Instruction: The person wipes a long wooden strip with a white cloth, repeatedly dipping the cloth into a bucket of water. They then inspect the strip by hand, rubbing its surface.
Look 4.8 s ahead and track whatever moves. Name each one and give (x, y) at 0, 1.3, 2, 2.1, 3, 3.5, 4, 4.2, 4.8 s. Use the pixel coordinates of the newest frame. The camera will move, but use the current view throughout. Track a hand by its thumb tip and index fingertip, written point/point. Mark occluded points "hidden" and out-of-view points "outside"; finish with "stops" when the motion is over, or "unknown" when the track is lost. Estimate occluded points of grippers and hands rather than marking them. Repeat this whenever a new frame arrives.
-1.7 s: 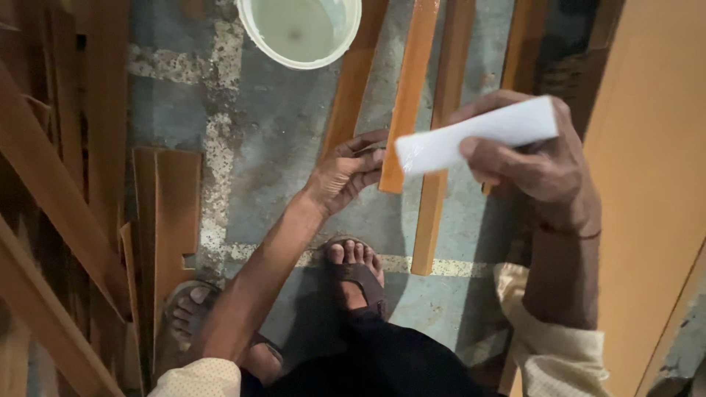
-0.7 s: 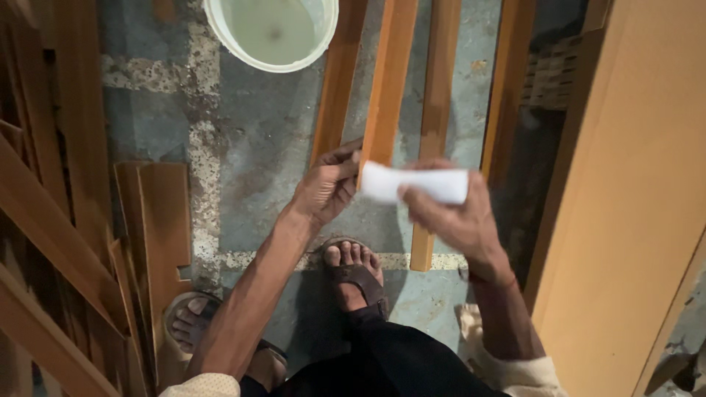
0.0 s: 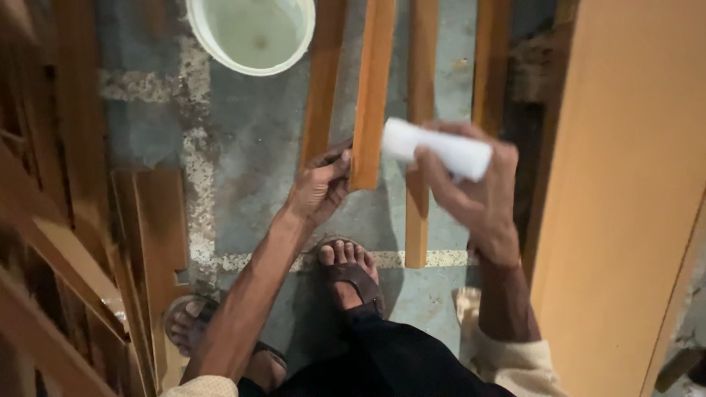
white foam wiping cloth: (437, 149) (473, 185) (454, 209) (466, 209) (482, 151) (480, 227) (419, 105) outside outside
long brown angled strip: (375, 66) outside stops
long brown angled strip: (421, 97) (421, 97) (439, 66) (444, 67) (450, 34) (403, 88) outside outside outside
left hand: (345, 154)/(362, 140) (354, 171)/(335, 144) (368, 175)/(352, 146) (368, 177)/(351, 146) (368, 173)/(356, 145) (392, 181)/(374, 124) outside/(27, 83) outside outside
right hand: (419, 160)/(415, 139) (455, 201)/(473, 170) (416, 234)/(451, 205) (428, 229)/(463, 202) (433, 174)/(477, 144) (421, 243)/(470, 231) (399, 147)/(420, 77) outside outside

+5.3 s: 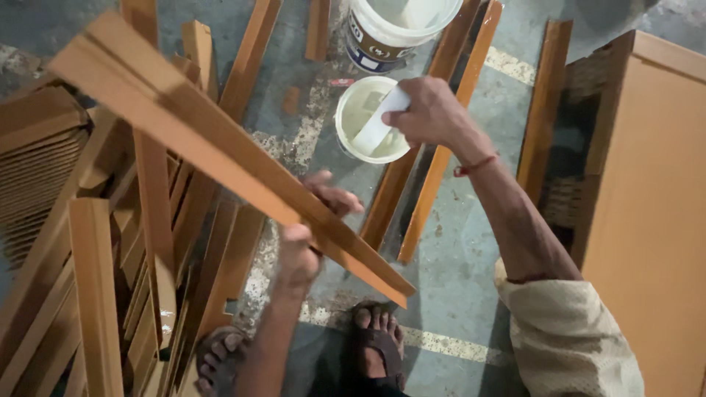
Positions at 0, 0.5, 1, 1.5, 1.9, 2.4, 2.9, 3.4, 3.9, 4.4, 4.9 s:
white foam wiping cloth: (381, 121) (448, 104) (453, 134) (619, 71) (620, 98) (558, 166) (634, 152) (605, 158) (583, 174) (607, 188) (570, 174)
long brown angled strip: (237, 165) (298, 144) (339, 164) (431, 204) (444, 219) (442, 234) (441, 241) (445, 244) (440, 248) stops
left hand: (303, 233)/(329, 180) (375, 227)/(365, 206) (371, 195)/(371, 204) (421, 279)/(422, 261) (428, 292)/(427, 278) (425, 303)/(423, 289) (421, 305)/(422, 291) (420, 312)/(419, 296) (419, 313)/(414, 298) (419, 309)/(416, 290) (425, 308)/(419, 291)
right hand: (386, 113)/(395, 103) (479, 97)/(465, 105) (479, 116)/(470, 128) (653, 69)/(646, 66) (634, 96)/(654, 90) (549, 164)/(546, 161) (633, 145)/(626, 145) (604, 157)/(602, 150) (583, 179)/(580, 169) (612, 190)/(607, 182) (565, 173)/(571, 169)

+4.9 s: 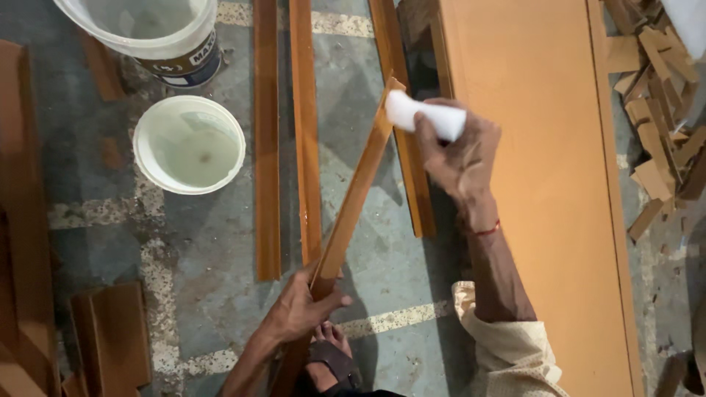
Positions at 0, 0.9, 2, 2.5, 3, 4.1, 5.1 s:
white foam wiping cloth: (426, 115) (428, 92) (479, 89) (441, 97) (392, 180) (431, 140) (403, 122)
left hand: (349, 299)/(340, 281) (344, 299)/(335, 267) (347, 302)/(343, 286) (348, 302)/(343, 285) (345, 299)/(340, 294) (350, 309)/(348, 293) (354, 305)/(343, 286)
right hand: (420, 116)/(426, 109) (428, 93)/(436, 90) (474, 82)/(471, 88) (436, 89)/(433, 98) (392, 185)/(392, 183) (430, 136)/(423, 135) (394, 120)/(398, 121)

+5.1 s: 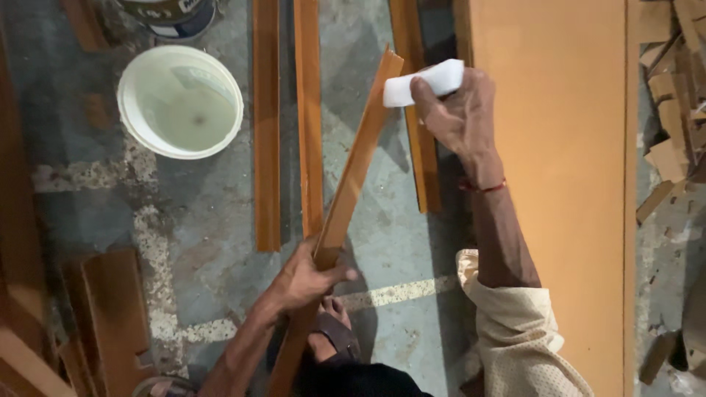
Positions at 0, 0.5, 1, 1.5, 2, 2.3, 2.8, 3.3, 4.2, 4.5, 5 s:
white foam wiping cloth: (424, 83) (376, 165) (375, 56) (374, 48) (360, 126) (349, 188) (196, 105) (202, 105) (261, 70) (328, 127) (379, 100)
long brown angled strip: (340, 215) (328, 214) (327, 206) (333, 193) (339, 193) (340, 180) (338, 182) (328, 176) (320, 150) (322, 176) (326, 148)
left hand: (356, 275)/(345, 255) (353, 237)/(346, 229) (302, 275)/(340, 275) (317, 275)/(329, 279) (326, 273)/(336, 282) (321, 274)/(335, 278) (327, 303)/(335, 321) (316, 293)/(323, 300) (310, 259)/(333, 258) (290, 260)/(329, 260) (296, 264)/(334, 286)
right hand: (414, 80)/(418, 82) (378, 162)/(380, 162) (371, 55)/(376, 55) (371, 48)/(374, 58) (359, 134)/(367, 136) (350, 195)/(353, 191) (195, 124)/(187, 92) (215, 109)/(194, 92) (262, 57)/(274, 61) (337, 111)/(339, 116) (385, 97)/(385, 97)

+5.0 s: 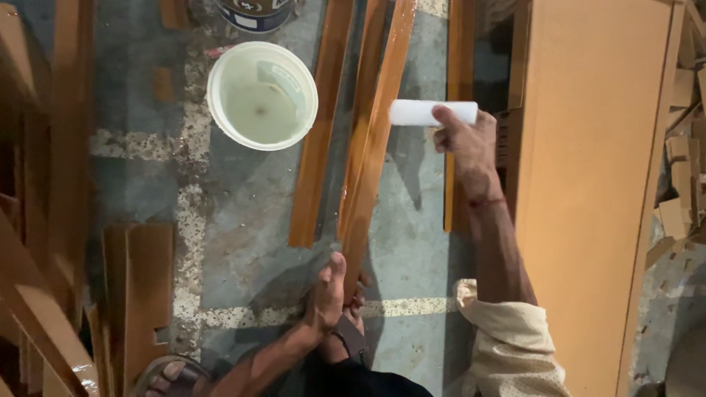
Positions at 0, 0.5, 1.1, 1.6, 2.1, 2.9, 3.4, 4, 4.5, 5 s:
white foam wiping cloth: (432, 112) (412, 102) (410, 191) (435, 68) (424, 119) (410, 127) (438, 62) (442, 57) (450, 74) (405, 113)
long brown angled strip: (374, 149) (378, 151) (375, 153) (379, 152) (376, 158) (375, 163) (378, 158) stops
left hand: (332, 255)/(360, 281) (346, 258)/(366, 272) (323, 256)/(359, 257) (323, 252)/(368, 267) (322, 252)/(366, 272) (319, 251)/(363, 275) (318, 256)/(359, 275) (318, 255)/(359, 276) (320, 253)/(358, 271) (320, 251)/(358, 268)
right hand: (440, 110)/(437, 110) (408, 105)/(413, 109) (414, 198)/(414, 193) (434, 64)/(433, 63) (427, 118)/(427, 118) (404, 127)/(406, 129) (431, 62)/(430, 67) (438, 52)/(436, 57) (442, 73)/(448, 76) (397, 119)/(405, 117)

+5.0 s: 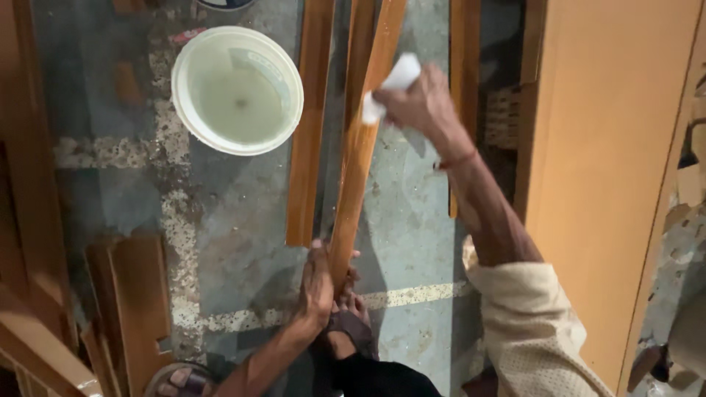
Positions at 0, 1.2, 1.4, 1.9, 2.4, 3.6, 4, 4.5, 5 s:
white foam wiping cloth: (390, 87) (440, 12) outside (400, 81) (402, 138) (362, 225) (417, 53) (377, 180) (410, 15)
right hand: (382, 94)/(391, 92) (428, 9)/(433, 10) outside (396, 88)/(402, 82) (394, 144)/(400, 135) (354, 230)/(354, 223) (407, 51)/(410, 50) (375, 175)/(378, 168) (410, 4)/outside

